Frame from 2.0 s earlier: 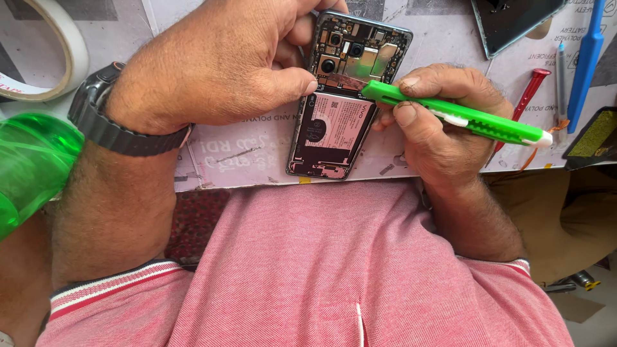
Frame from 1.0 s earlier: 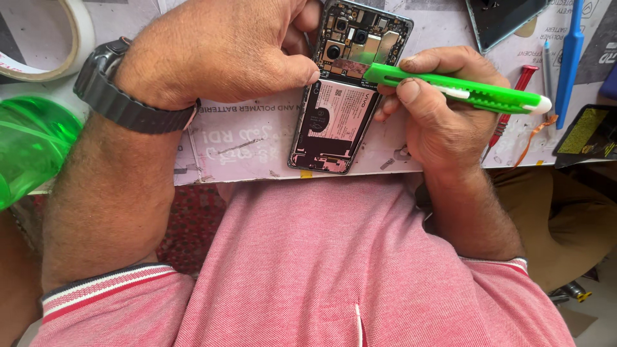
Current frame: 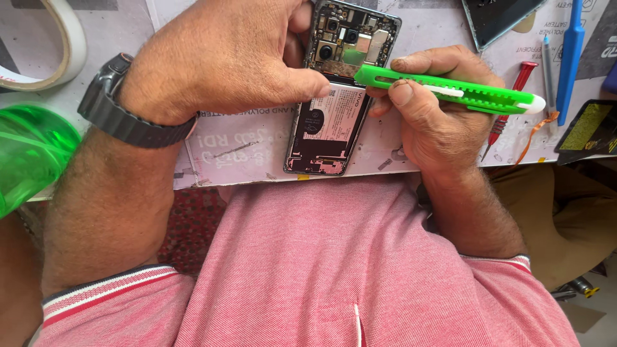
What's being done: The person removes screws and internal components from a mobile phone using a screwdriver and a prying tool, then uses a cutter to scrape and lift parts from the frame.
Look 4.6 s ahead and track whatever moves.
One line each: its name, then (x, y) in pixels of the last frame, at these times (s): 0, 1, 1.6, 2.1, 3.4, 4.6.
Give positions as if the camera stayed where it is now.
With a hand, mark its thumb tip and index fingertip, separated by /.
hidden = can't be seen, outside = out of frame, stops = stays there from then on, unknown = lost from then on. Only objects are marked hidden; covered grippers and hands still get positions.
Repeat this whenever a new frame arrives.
green utility cutter: (446, 91) (480, 128) (478, 108) (478, 102) (413, 110) (443, 106)
left hand: (318, 92)/(296, 49) (311, 80)/(326, 26) (307, 82)/(344, 25) (304, 80)/(331, 36) (299, 85)/(310, 49) (305, 85)/(306, 38)
right hand: (402, 84)/(405, 74) (435, 104)/(450, 89) (432, 92)/(440, 80) (440, 93)/(442, 84) (351, 95)/(406, 70) (393, 83)/(436, 60)

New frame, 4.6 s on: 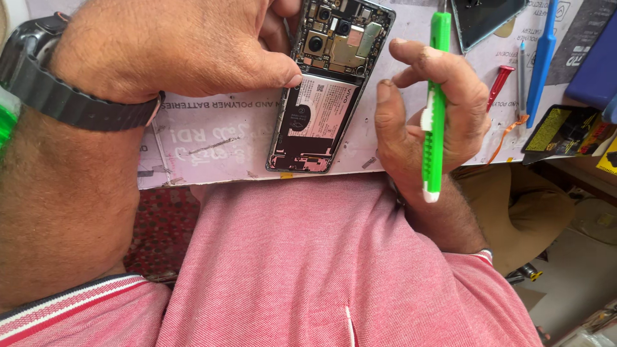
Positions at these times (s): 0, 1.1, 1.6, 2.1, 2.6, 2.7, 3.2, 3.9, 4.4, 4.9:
green utility cutter: (436, 104) (462, 113) (499, 99) (485, 91) (478, 101) (480, 97) (479, 60) (473, 114) (474, 116) (474, 109)
left hand: (294, 78)/(294, 28) (285, 71)/(301, 26) (286, 73)/(299, 25) (286, 74)/(299, 25) (287, 73)/(298, 26) (286, 73)/(296, 26) (289, 72)/(312, 15) (285, 72)/(299, 25) (285, 71)/(297, 21) (285, 72)/(295, 29)
right hand: (385, 79)/(433, 56) (405, 110)/(454, 73) (437, 96)/(450, 72) (424, 83)/(438, 60) (418, 87)/(427, 69) (420, 85)/(429, 66) (433, 62)/(433, 48) (413, 95)/(430, 79) (412, 99)/(430, 82) (417, 96)/(423, 79)

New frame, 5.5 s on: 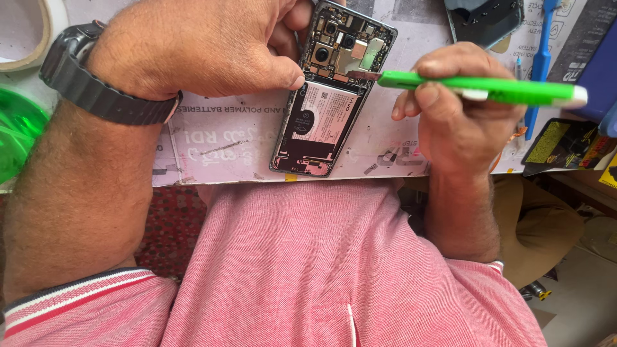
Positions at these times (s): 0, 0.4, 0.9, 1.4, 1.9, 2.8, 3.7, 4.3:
green utility cutter: (477, 89) (471, 64) (472, 99) (454, 108) (448, 99) (447, 64) (451, 66) (447, 71)
right hand: (430, 81)/(431, 65) (435, 70)/(428, 64) (425, 96)/(427, 78) (406, 99)/(416, 78) (401, 92)/(409, 73) (419, 67)/(410, 64) (424, 68)/(413, 63) (418, 75)/(412, 68)

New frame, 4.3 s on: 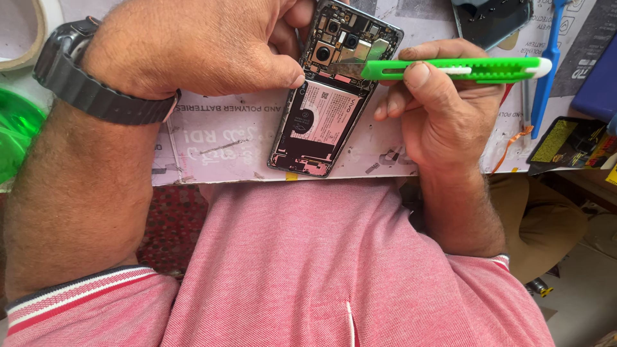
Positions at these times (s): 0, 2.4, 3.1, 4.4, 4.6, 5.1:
green utility cutter: (451, 69) (406, 112) (392, 111) stops
opened smartphone with exposed battery: (332, 88) hidden (321, 89) (319, 87) stops
right hand: (421, 73)/(415, 65) (396, 107)/(393, 90) (419, 107)/(429, 108) (415, 114)/(437, 111) stops

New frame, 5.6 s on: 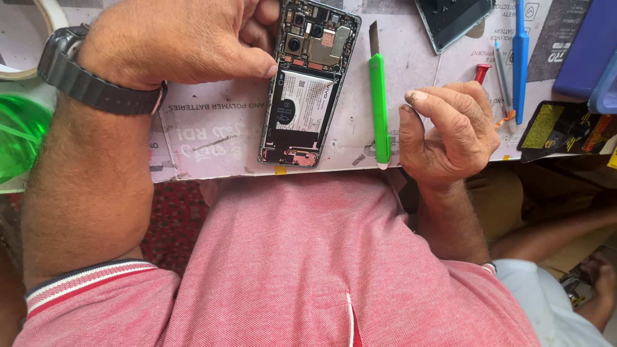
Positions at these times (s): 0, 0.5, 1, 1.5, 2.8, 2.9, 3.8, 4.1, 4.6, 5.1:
left hand: (271, 72)/(272, 28) (269, 72)/(275, 27) (271, 74)/(309, 19) (272, 73)/(273, 25) (271, 61)/(282, 32) (269, 63)/(292, 37) (274, 56)/(275, 53) (280, 61)/(274, 46) (267, 75)/(278, 20) unknown
right hand: (398, 100)/(418, 95) (399, 100)/(418, 95) (397, 103)/(416, 98) (396, 99)/(416, 95) (408, 92)/(428, 86) (409, 90)/(426, 85) (405, 92)/(421, 87) (404, 93)/(420, 89) (401, 96)/(419, 90) (399, 96)/(417, 92)

